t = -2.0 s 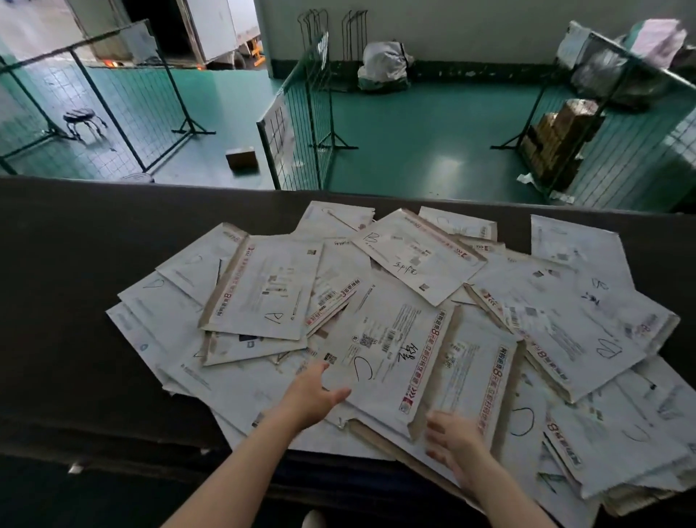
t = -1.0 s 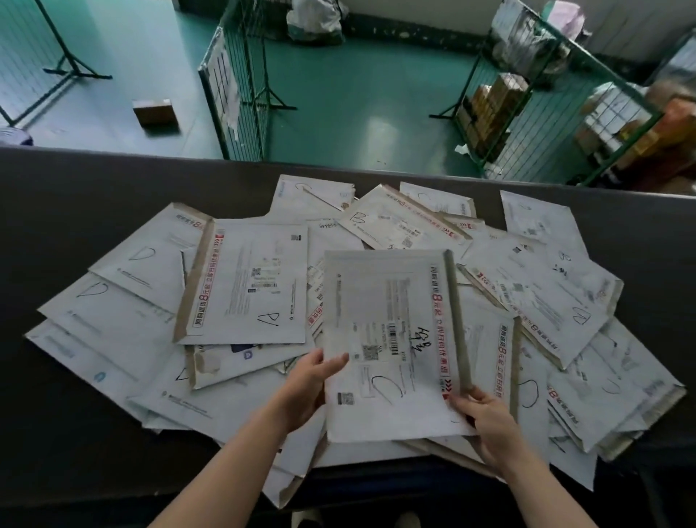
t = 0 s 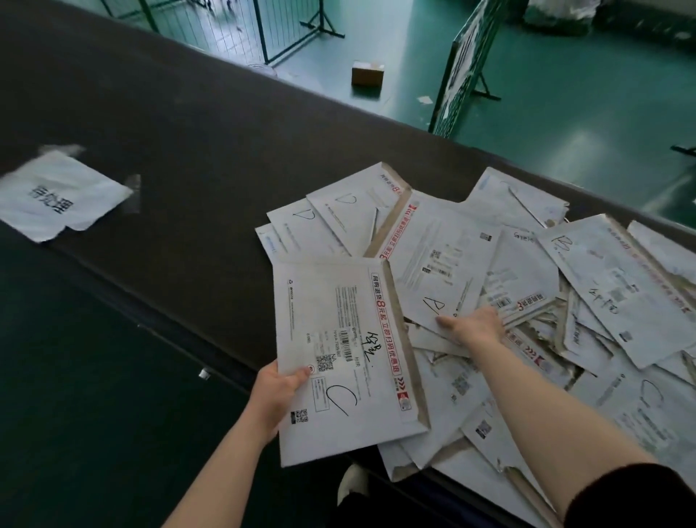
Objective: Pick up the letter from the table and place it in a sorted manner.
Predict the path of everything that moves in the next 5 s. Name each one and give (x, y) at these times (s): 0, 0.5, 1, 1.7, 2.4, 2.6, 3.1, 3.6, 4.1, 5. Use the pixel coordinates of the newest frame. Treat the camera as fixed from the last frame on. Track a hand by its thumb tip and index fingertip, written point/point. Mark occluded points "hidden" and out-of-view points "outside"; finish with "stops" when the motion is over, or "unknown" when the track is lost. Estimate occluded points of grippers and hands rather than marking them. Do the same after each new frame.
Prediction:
white envelope marked C with handwritten characters: (343, 357) (366, 355) (398, 359) (227, 399) outside outside outside outside outside outside
white envelope marked A: (437, 259) (508, 242) (499, 315) (334, 361) outside outside outside outside outside outside
left hand: (308, 371)/(310, 361) (328, 366)/(331, 357) (374, 368)/(376, 361) (242, 449)/(249, 422) outside outside outside outside outside outside
right hand: (433, 315)/(479, 318) (535, 319)/(547, 320) (503, 390)/(507, 371) (457, 383)/(446, 336) outside outside outside outside outside outside

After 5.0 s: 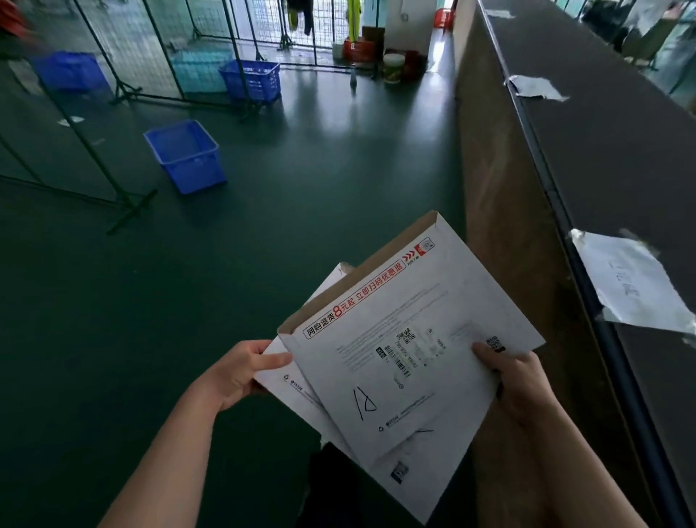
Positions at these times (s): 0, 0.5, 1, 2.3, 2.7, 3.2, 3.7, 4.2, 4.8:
white envelope marked C with handwritten characters: (408, 452) (399, 241) (441, 148) (456, 44) (441, 35) (439, 20) (435, 7) outside outside
white envelope marked A: (405, 337) (401, 237) (424, 172) (442, 79) (426, 64) (435, 51) (428, 38) (463, 36) (515, 34)
left hand: (300, 365)/(298, 358) (339, 190)/(342, 190) (402, 104)/(404, 106) (432, 32)/(435, 29) (414, 25)/(415, 25) (421, 13)/(423, 12) outside outside outside
right hand: (478, 346)/(476, 334) (456, 193)/(460, 191) (487, 125)/(490, 127) (476, 39)/(478, 39) (456, 26)/(456, 31) (456, 17)/(456, 18) (450, 6)/(449, 9) outside/(471, 0) (509, 3)/(509, 6)

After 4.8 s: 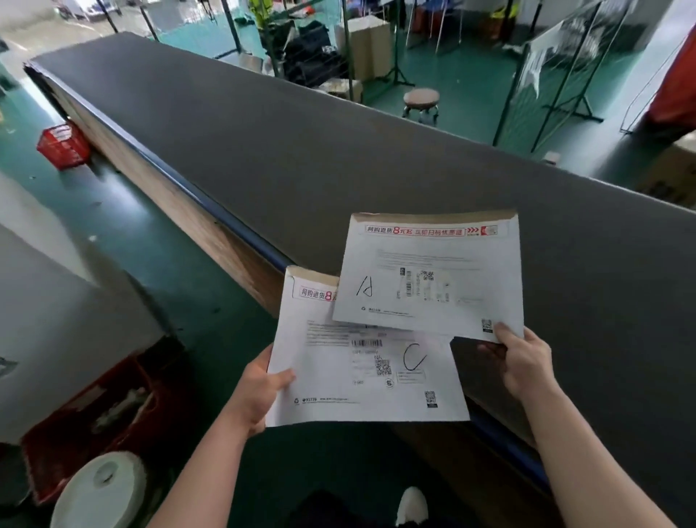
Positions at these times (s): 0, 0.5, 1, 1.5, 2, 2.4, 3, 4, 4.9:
white envelope marked C with handwritten characters: (364, 359) (380, 333) (447, 362) outside hidden hidden hidden hidden hidden
white envelope marked A: (433, 275) (468, 225) (448, 244) (448, 244) hidden hidden hidden hidden hidden
left hand: (294, 371)/(300, 346) (330, 326)/(342, 309) (384, 327)/(400, 313) outside outside unknown
right hand: (495, 324)/(494, 323) (482, 246)/(485, 247) (534, 407)/(554, 417) outside unknown

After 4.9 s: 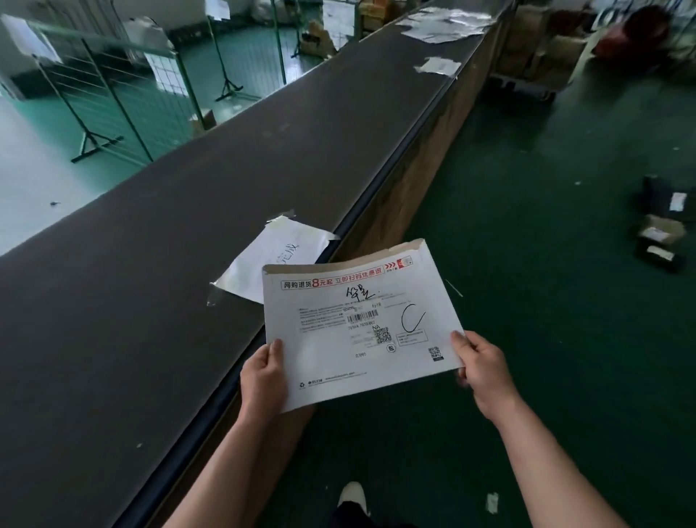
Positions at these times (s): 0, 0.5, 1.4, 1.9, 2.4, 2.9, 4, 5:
white envelope marked C with handwritten characters: (362, 324) (362, 241) (216, 226) (238, 217) (238, 217) hidden hidden hidden
left hand: (280, 342)/(293, 359) (305, 267)/(312, 270) (193, 283)/(194, 280) (254, 219)/(237, 218) (457, 141)/(452, 137) (481, 109)/(479, 109) (520, 21)/(514, 27) (505, 17)/(504, 20)
right hand: (455, 334)/(443, 341) (423, 253)/(417, 255) (280, 204)/(278, 211) (336, 207)/(335, 207) (478, 156)/(475, 158) (504, 130)/(502, 132) (529, 31)/(528, 31) (517, 22)/(516, 23)

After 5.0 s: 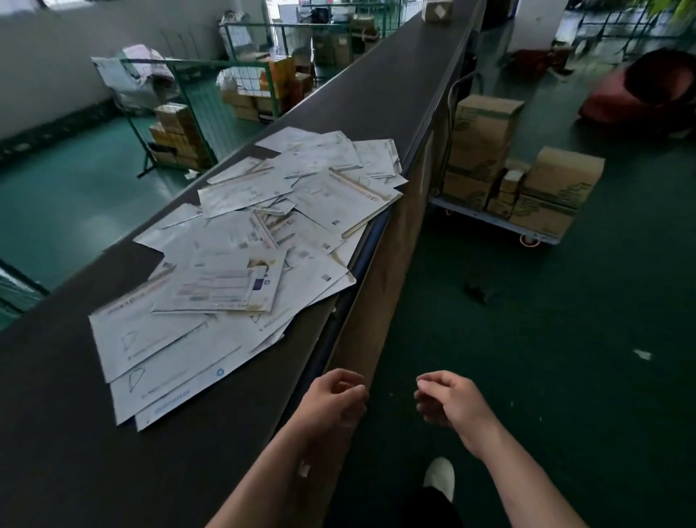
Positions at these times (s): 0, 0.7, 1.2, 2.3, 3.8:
white envelope marked C: (343, 199) (343, 199) (343, 199) (360, 195) (365, 191)
left hand: (362, 390)/(363, 384) (373, 231)/(371, 232) (380, 212)/(360, 206) (406, 198)/(376, 203) (375, 184)/(370, 185)
right hand: (422, 386)/(416, 387) (405, 222)/(402, 225) (401, 192)/(399, 193) (398, 175)/(399, 181) (349, 153)/(347, 146)

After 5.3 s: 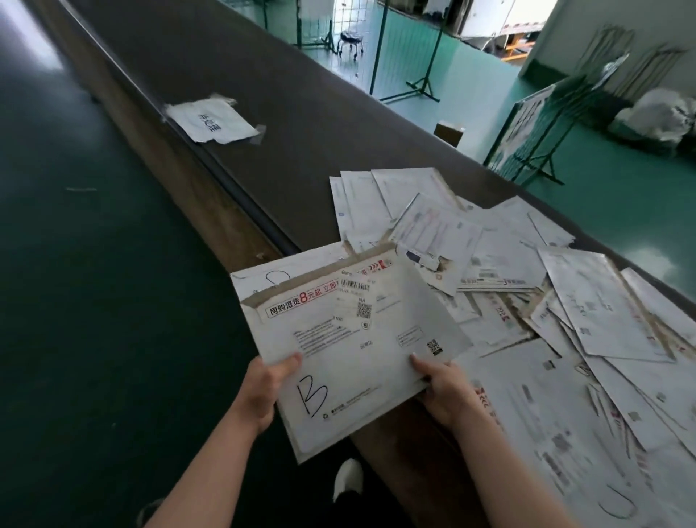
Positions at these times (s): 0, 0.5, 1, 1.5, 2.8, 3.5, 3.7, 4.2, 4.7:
white envelope marked C: (294, 272) (313, 219) (295, 219) (291, 207) outside outside outside outside outside
white envelope marked B: (357, 343) (354, 287) (331, 274) (333, 263) (8, 172) outside outside outside outside
white envelope with colorful picture and form label: (433, 242) (433, 242) (433, 242) (433, 220) (0, 135) (95, 82) (79, 129) (2, 76) outside
left hand: (302, 357)/(307, 340) (306, 296)/(308, 283) (281, 289)/(282, 278) (273, 277)/(277, 269) outside outside outside outside outside
right hand: (407, 359)/(406, 348) (419, 290)/(423, 290) (423, 275)/(460, 295) (441, 252)/(448, 250) (120, 163)/(112, 161) (80, 80)/(79, 77) (56, 74)/(61, 76) outside outside

